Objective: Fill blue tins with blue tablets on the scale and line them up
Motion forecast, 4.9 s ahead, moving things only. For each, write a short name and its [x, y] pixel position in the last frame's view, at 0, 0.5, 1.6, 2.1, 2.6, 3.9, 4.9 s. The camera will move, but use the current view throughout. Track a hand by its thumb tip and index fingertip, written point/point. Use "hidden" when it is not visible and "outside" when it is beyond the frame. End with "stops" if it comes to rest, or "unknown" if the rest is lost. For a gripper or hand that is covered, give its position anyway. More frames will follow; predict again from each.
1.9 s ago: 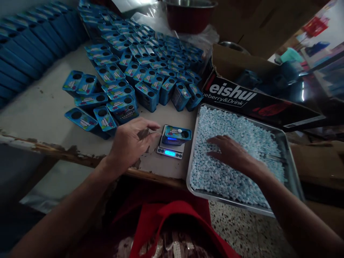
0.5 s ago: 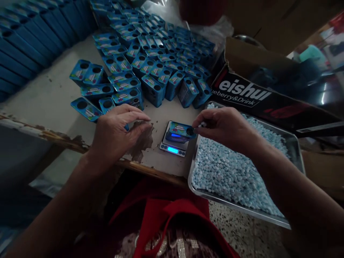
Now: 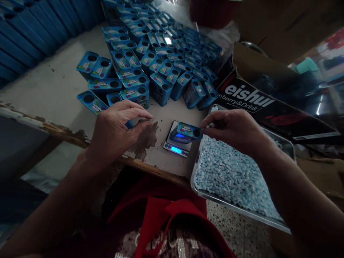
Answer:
left hand: [152, 119]/[154, 119] [157, 121]/[158, 116] [174, 133]/[181, 110] [166, 133]/[171, 114] [167, 136]/[170, 119] [165, 133]/[167, 121] [183, 139]/[182, 115]
right hand: [200, 131]/[201, 131] [198, 134]/[196, 130] [216, 137]/[216, 134] [213, 134]/[214, 134] [215, 158]/[209, 155] [227, 127]/[226, 122] [224, 125]/[219, 125]

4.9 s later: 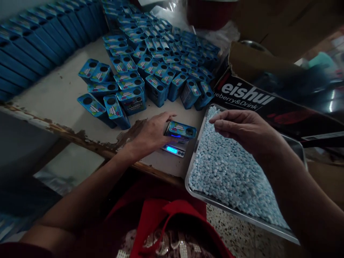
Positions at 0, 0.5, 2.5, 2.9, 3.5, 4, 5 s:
blue tin: [181, 133] [159, 137] [7, 99] stops
blue tin: [116, 111] [116, 111] [116, 111] [116, 111] [116, 111] [116, 111] [169, 129]
left hand: [177, 138]/[176, 114] [158, 143]/[157, 128] outside [84, 142]/[84, 131] [152, 133]/[153, 119] [159, 132]/[162, 115] [170, 134]/[176, 124]

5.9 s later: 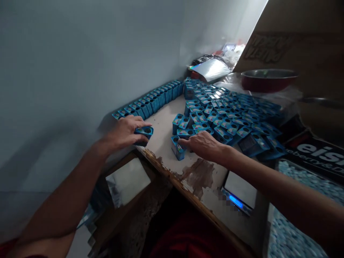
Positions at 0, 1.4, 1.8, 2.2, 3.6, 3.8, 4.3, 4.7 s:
blue tin: [143, 133] [160, 136] stops
blue tin: [177, 147] [253, 182] stops
handful of blue tablets: hidden hidden hidden hidden [303, 183] [299, 184] [292, 185] [295, 191]
right hand: [193, 143]/[181, 143] [271, 191]/[267, 189] [328, 224]/[331, 239] outside/[297, 232] [286, 182]/[285, 185] [289, 186]/[285, 184] [278, 187]/[272, 185] [273, 190]/[266, 180]

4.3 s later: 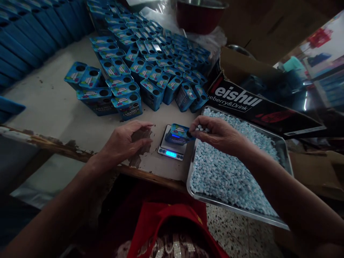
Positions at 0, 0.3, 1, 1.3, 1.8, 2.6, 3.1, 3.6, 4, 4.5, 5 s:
blue tin: [180, 134] [180, 134] [180, 134] [180, 134] [183, 135] [184, 135] [186, 135] [205, 143] [181, 131] [181, 134] [181, 134]
handful of blue tablets: [202, 129] [205, 132] [200, 132] [207, 136] [216, 142] hidden hidden hidden hidden hidden hidden
left hand: [152, 139]/[153, 126] [153, 140]/[154, 126] [150, 138]/[152, 124] [150, 138]/[152, 125] [179, 129]/[177, 125] [190, 129]/[189, 124] [189, 139]/[187, 129] [201, 143]/[212, 138] [188, 138]/[181, 125] [159, 134]/[153, 116] [132, 126]/[128, 119]
right hand: [193, 134]/[190, 134] [191, 138]/[187, 130] [193, 137]/[190, 131] [201, 128]/[203, 126] [215, 135]/[212, 134] [215, 137]/[211, 135] [222, 142]/[215, 142] [215, 139]/[208, 139] [210, 145]/[206, 141] [204, 122]/[198, 127] [206, 121]/[202, 119]

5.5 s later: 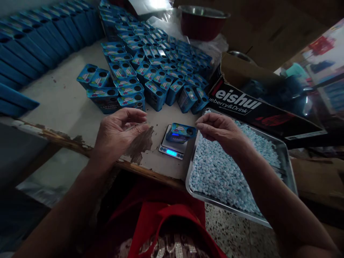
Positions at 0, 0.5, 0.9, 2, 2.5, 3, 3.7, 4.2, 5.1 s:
blue tin: [182, 133] [182, 133] [186, 134] outside [25, 86] stops
blue tin: [132, 102] [132, 102] [132, 102] [165, 118] [180, 131] [182, 131] stops
left hand: [148, 125]/[146, 117] [161, 129]/[157, 119] [186, 140]/[190, 121] [14, 78]/[23, 74] unknown
right hand: [195, 125]/[196, 127] [198, 126]/[187, 122] [214, 117]/[208, 113] [175, 118]/[175, 122] [189, 136]/[190, 133] [213, 159]/[209, 154] [217, 150]/[216, 151] [210, 136]/[208, 135] [225, 131]/[229, 131]

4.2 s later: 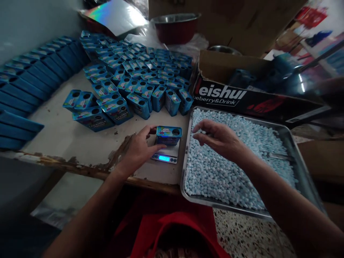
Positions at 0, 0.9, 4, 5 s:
blue tin: [169, 135] [27, 114] stops
left hand: [166, 144]/[159, 127] [147, 140]/[145, 130] [94, 148]/[91, 140] [153, 143]/[153, 127]
right hand: [194, 136]/[193, 136] [211, 128]/[217, 127] [216, 144]/[219, 136] [173, 132]/[171, 133]

